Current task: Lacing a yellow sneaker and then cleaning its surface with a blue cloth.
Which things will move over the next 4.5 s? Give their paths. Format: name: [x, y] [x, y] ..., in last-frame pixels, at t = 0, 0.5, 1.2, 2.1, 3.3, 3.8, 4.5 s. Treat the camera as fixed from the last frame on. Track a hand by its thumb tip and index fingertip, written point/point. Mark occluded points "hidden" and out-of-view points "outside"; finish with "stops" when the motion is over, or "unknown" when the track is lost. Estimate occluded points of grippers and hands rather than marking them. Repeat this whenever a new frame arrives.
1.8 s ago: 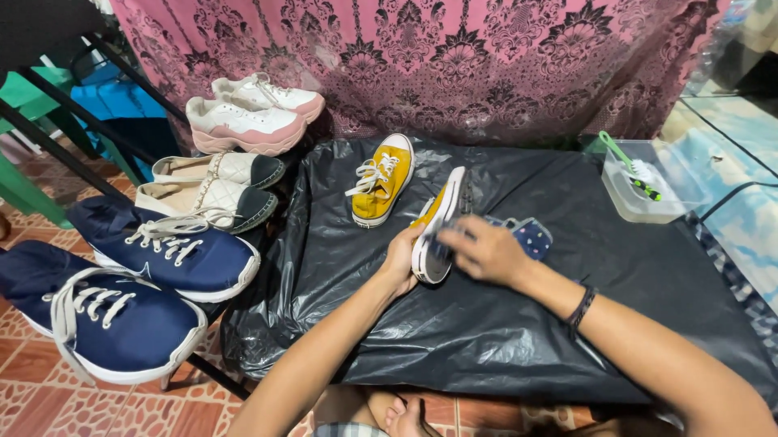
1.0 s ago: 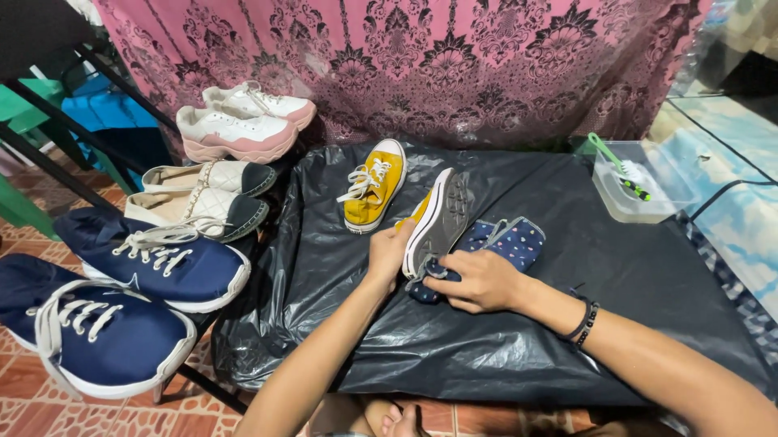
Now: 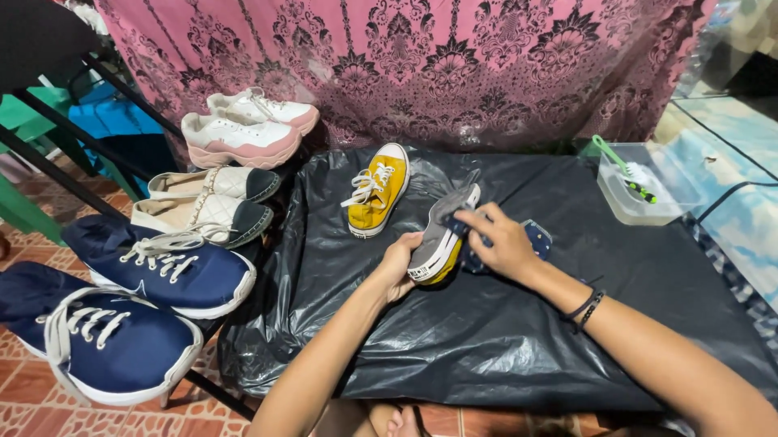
yellow sneaker: [441, 237] [447, 243] [456, 249] [479, 243] [485, 235] [472, 237] [466, 240]
blue patterned cloth: [504, 240] [513, 236] [513, 241] [527, 240] [543, 260] [543, 255] [525, 251]
left hand: [416, 234]/[424, 234] [420, 240]/[429, 240] [469, 270]/[437, 234] [452, 276]/[457, 234] [452, 286]/[456, 222] [459, 281]/[463, 230] [454, 286]/[472, 237]
right hand: [470, 235]/[455, 218] [492, 220]/[479, 205] [485, 239]/[472, 224] [530, 194]/[522, 188] [454, 279]/[451, 269] [474, 239]/[488, 221] [479, 234]/[484, 207]

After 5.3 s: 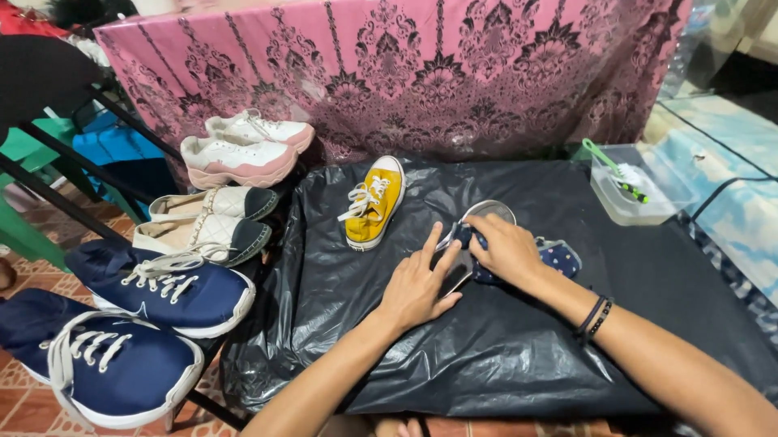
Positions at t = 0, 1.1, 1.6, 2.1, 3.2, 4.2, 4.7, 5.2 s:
yellow sneaker: [462, 249] [462, 245] [460, 249] [460, 252] [333, 185] [336, 196] [336, 206] [336, 206]
blue patterned cloth: [523, 257] [514, 270] [505, 268] [507, 275] [541, 229] [548, 216] [555, 208] [569, 216]
left hand: [453, 292]/[456, 239] [452, 292]/[458, 244] [453, 291]/[473, 258] [453, 292]/[469, 254] [296, 199]/[313, 201] [327, 207]/[316, 198] [513, 244]/[502, 217] [544, 208]/[530, 203]
right hand: [470, 242]/[464, 225] [474, 238]/[476, 221] [468, 233]/[468, 216] [474, 244]/[472, 226] [539, 209]/[551, 187] [560, 194]/[572, 178] [566, 205]/[588, 174] [571, 177]/[589, 157]

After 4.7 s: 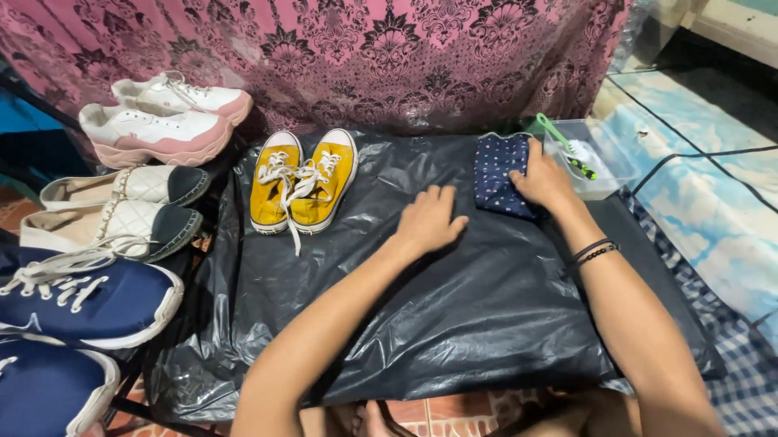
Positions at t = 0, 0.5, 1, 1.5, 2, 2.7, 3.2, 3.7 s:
blue patterned cloth: [501, 177] [514, 185] [482, 231] [484, 256] [495, 198] [496, 263] [489, 279] [496, 244]
left hand: [461, 217]/[449, 189] [490, 177]/[477, 172] [443, 217]/[440, 225] [450, 260]/[432, 270] [460, 194]/[452, 206] [436, 275]/[430, 282] [450, 328]/[455, 299] [456, 208]/[456, 216]
right hand: [512, 174]/[532, 142] [517, 146]/[534, 124] [520, 237]/[517, 227] [523, 261]/[519, 217] [531, 181]/[571, 144] [560, 273]/[551, 249] [535, 330]/[510, 288] [536, 274]/[526, 255]

